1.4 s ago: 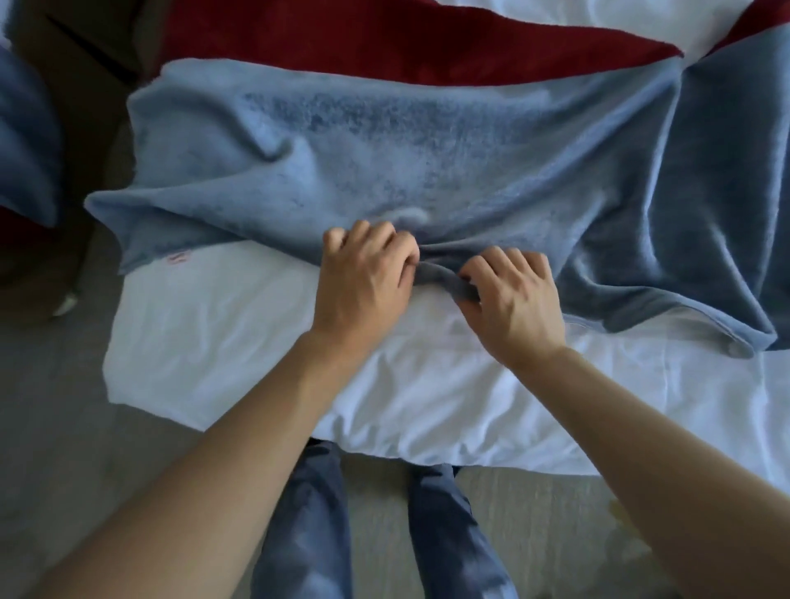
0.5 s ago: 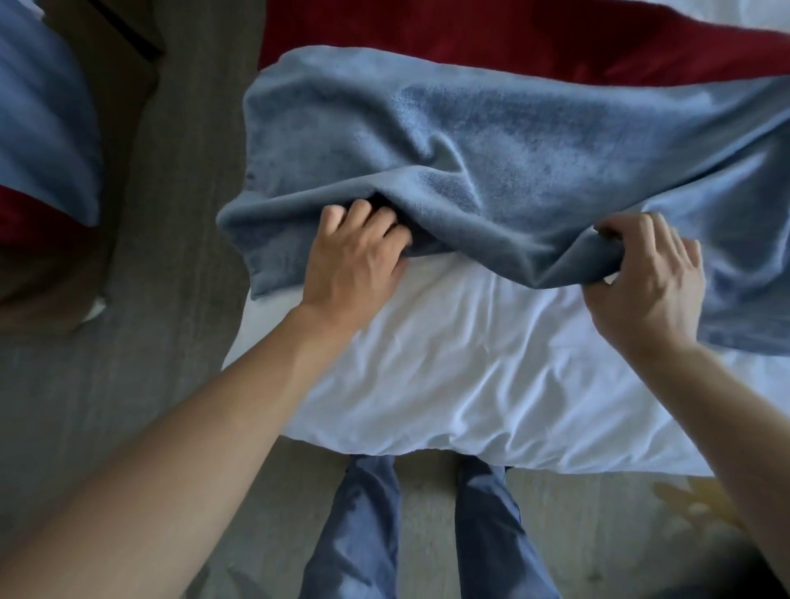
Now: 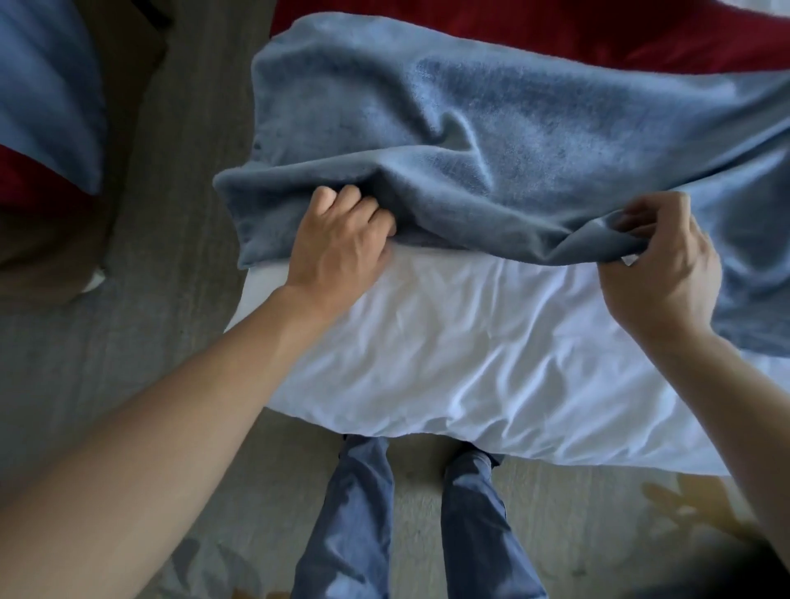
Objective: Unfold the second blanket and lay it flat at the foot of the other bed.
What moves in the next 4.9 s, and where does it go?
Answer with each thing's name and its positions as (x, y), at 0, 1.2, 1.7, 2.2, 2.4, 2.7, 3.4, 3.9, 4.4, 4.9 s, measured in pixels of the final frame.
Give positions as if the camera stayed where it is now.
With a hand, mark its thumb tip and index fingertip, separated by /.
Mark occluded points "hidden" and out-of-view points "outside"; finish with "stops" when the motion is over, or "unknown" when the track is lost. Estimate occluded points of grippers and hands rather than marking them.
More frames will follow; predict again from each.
blue blanket with red stripe: (568, 148) (604, 166) (699, 142) (733, 173) (729, 189) (721, 191) (728, 149) (750, 158) outside outside
left hand: (377, 229)/(373, 238) (330, 286)/(347, 267) (460, 267)/(418, 239) (698, 31)/(681, 36) (730, 36)/(723, 43) (699, 78)/(688, 82) outside outside outside outside
right hand: (622, 254)/(634, 215) (512, 306)/(499, 298) (483, 224)/(501, 225) (784, 54)/(768, 67) (786, 61)/(765, 62) (751, 69)/(734, 78) outside/(766, 9) outside outside outside

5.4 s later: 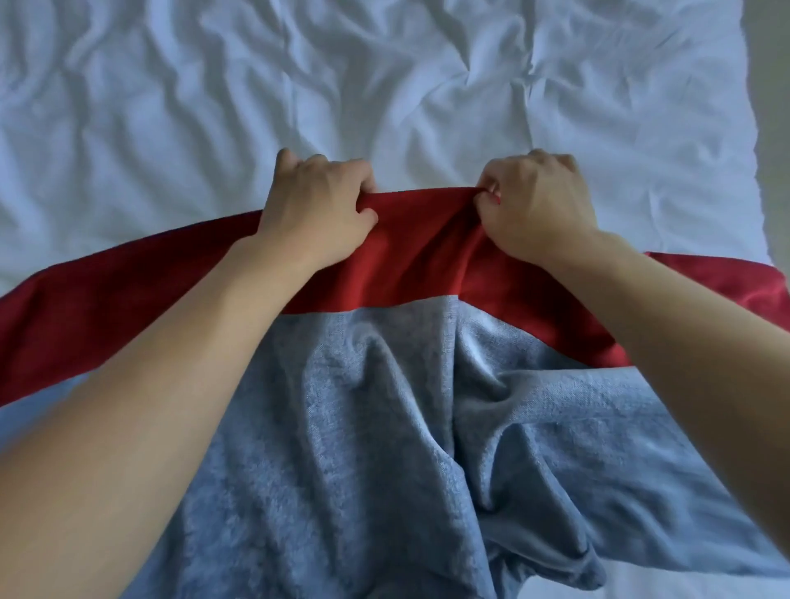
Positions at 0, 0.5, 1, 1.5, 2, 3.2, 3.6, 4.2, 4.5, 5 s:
blue blanket with red stripe: (346, 401) (362, 391) (423, 385) (440, 377) (466, 405) (468, 376) (436, 348) (448, 383) (428, 387) (385, 410)
left hand: (376, 200)/(371, 192) (451, 205)/(433, 191) (615, 243)/(627, 247) (640, 239)/(643, 248) (709, 299)/(688, 285) (739, 281)/(751, 243) (666, 574)/(671, 547) outside outside outside
right hand: (491, 187)/(485, 187) (529, 208)/(534, 198) (740, 292)/(722, 289) outside/(767, 309) (741, 325)/(734, 313) outside (696, 582)/(714, 550) outside outside outside

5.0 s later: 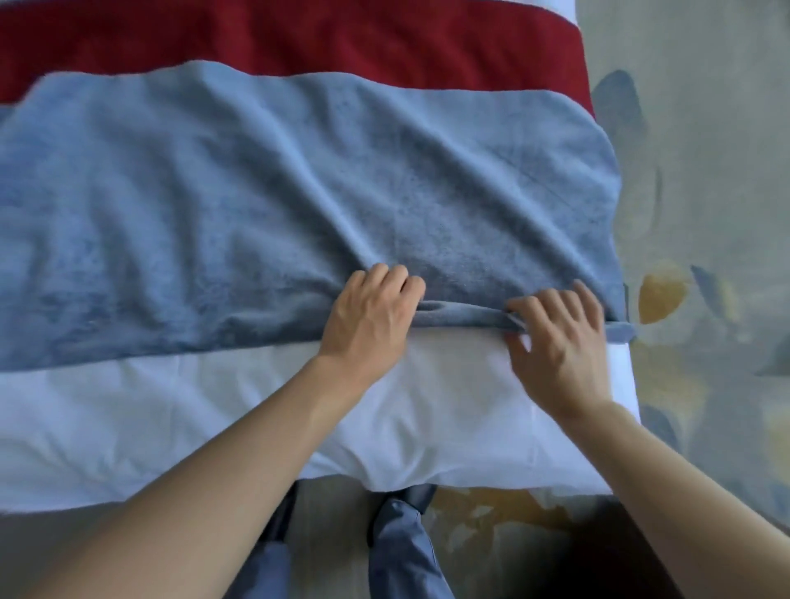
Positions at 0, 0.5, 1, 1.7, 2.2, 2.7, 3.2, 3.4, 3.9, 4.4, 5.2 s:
blue blanket with red stripe: (259, 185) (209, 201) (171, 211) (88, 224) outside outside outside outside outside outside outside
left hand: (384, 310)/(407, 304) (302, 340)/(318, 341) (137, 367)/(152, 360) outside outside outside outside outside outside outside outside
right hand: (527, 335)/(523, 314) (425, 352)/(412, 335) (262, 368)/(247, 355) (15, 393)/outside outside outside outside outside outside outside outside

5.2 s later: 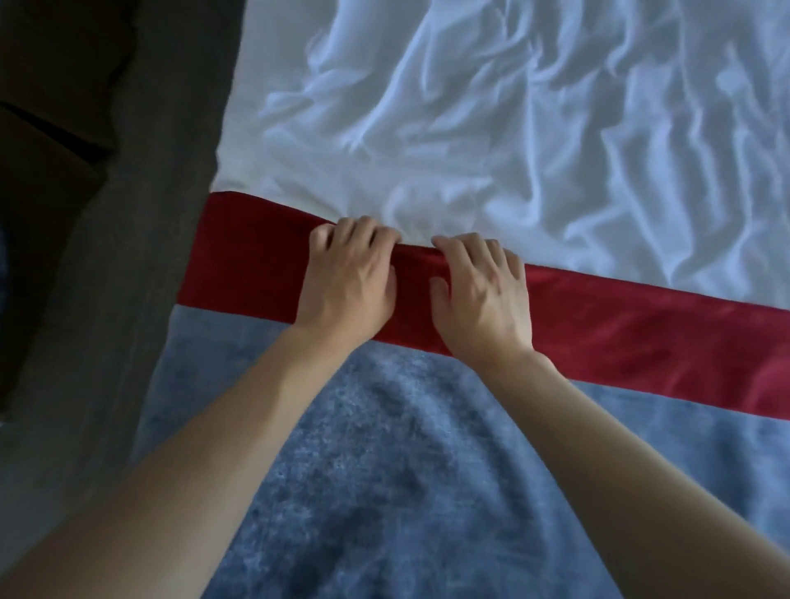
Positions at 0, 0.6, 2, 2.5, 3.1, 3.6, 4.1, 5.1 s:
blue blanket with red stripe: (469, 426) (597, 431) (698, 441) (720, 433) (680, 463) (636, 449) (518, 433) (507, 432)
left hand: (384, 264)/(392, 240) (598, 257)/(593, 267) outside outside outside (722, 453)/(734, 401) (501, 395)/(495, 336) (402, 383)/(391, 326)
right hand: (445, 278)/(443, 245) (744, 303)/(734, 303) outside outside outside (785, 475)/outside (628, 420)/(652, 368) (583, 433)/(608, 392)

